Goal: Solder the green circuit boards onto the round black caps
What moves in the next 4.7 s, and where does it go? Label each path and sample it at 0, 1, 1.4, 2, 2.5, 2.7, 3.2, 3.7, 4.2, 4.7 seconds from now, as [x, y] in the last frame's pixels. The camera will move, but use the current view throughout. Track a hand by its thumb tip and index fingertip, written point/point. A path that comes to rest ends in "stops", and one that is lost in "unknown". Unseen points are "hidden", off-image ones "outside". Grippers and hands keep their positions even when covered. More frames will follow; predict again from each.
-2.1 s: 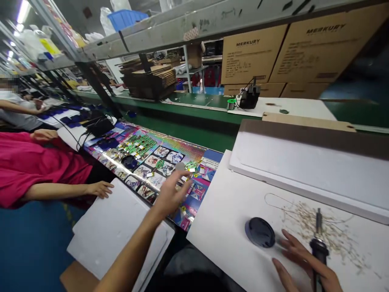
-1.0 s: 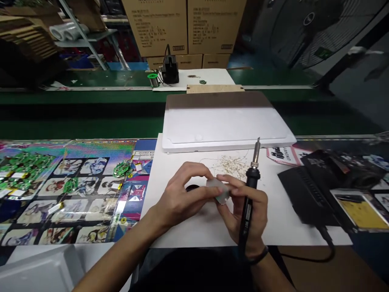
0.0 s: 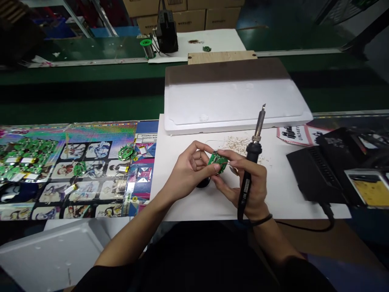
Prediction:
black soldering iron: [250, 162] [254, 172] [232, 172] [224, 175] [233, 169] [231, 167] [229, 167] [226, 173] [249, 169] [249, 174]
round green circuit board: [218, 162] [227, 173] [211, 178] [206, 180] [206, 175] [206, 173] [204, 174] [205, 175] [207, 174] [209, 173]
round black cap: [203, 180] [205, 174] [202, 172] stops
left hand: [225, 166]/[213, 155] [212, 183]/[207, 165] [208, 173]/[207, 168] [205, 172]/[203, 172] [204, 173]/[204, 174] [205, 174]/[204, 176] [203, 172]/[202, 173] [199, 177]/[200, 178] [201, 177]/[202, 180] [203, 176]/[205, 178]
right hand: [212, 179]/[231, 164] [223, 184]/[236, 171] [212, 187]/[216, 176] [208, 185]/[207, 175] [214, 177]/[217, 171] [210, 175]/[214, 169] [208, 173]/[214, 166] [210, 183]/[209, 179] [249, 174]/[245, 155] unknown

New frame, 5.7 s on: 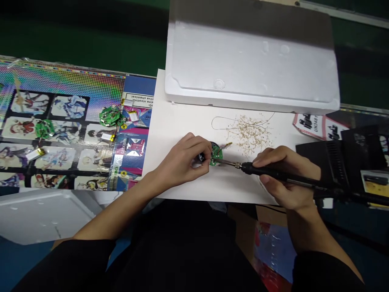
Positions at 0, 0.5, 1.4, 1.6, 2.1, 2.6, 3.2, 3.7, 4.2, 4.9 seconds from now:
black soldering iron: [267, 172] [266, 169] [268, 170] [269, 171] [298, 159] [245, 160] [242, 163] [283, 191] [270, 207] [268, 205]
right hand: [255, 174]/[255, 167] [254, 170]/[255, 164] [253, 170]/[256, 165] [251, 171]/[255, 166] [297, 167]/[301, 147] [219, 166]/[224, 156] [219, 164]/[221, 161] [302, 208]/[299, 182] [249, 190]/[256, 189] [247, 193]/[251, 188]

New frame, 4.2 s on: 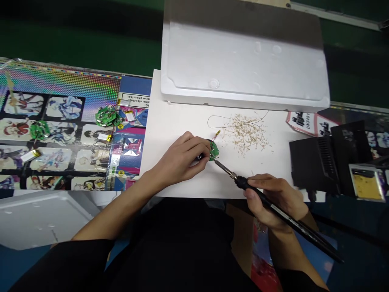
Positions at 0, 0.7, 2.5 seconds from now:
black soldering iron: [264, 201] [262, 199] [275, 165]
left hand: [207, 157]/[209, 159] [208, 157]/[209, 159] [202, 159]/[201, 156]
right hand: [245, 186]/[251, 184] [242, 189]/[246, 183] [267, 160]/[269, 151]

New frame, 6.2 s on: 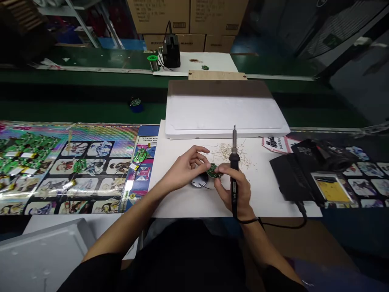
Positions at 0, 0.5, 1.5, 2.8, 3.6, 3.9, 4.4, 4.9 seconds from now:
black soldering iron: [234, 172] [239, 162] [240, 165] [221, 182] [224, 179] [224, 179] [224, 178] [243, 177]
round green circuit board: [213, 171] [207, 163] [216, 161] [205, 181] [204, 178] [204, 176] [204, 176] [206, 180]
left hand: [210, 164]/[208, 153] [201, 166]/[204, 159] [218, 170]/[207, 169] [204, 177]/[201, 178] [205, 182]/[203, 183] [205, 182]/[204, 184] [205, 183]/[204, 183] [198, 182]/[199, 184]
right hand: [217, 178]/[220, 169] [223, 167]/[225, 158] [215, 174]/[229, 160] [210, 188]/[206, 179] [209, 181]/[212, 174] [208, 182]/[213, 175] [207, 183]/[211, 176] [244, 183]/[243, 166]

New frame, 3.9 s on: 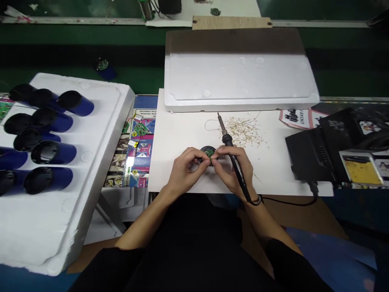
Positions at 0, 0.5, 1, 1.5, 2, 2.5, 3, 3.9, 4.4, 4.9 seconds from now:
black soldering iron: [233, 157] [232, 156] [257, 155] [260, 169] [251, 168] [249, 166] [266, 166] [232, 153] [257, 161] [266, 197]
right hand: [214, 160]/[219, 152] [212, 161]/[217, 153] [258, 162]/[259, 142] [256, 165]/[254, 161] [245, 169]/[242, 164] [244, 166]/[241, 162] [264, 165]/[263, 159] [212, 165]/[215, 152] [260, 168]/[259, 150] [248, 188]/[252, 182]

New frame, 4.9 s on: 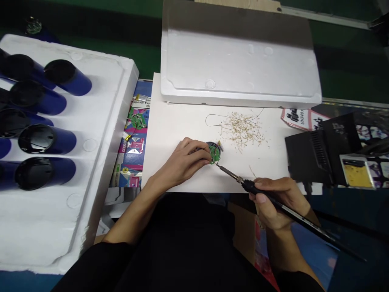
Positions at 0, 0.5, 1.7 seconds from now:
black soldering iron: [270, 200] [262, 199] [267, 162]
right hand: [251, 190]/[256, 184] [244, 189]/[246, 186] [257, 160]/[264, 153]

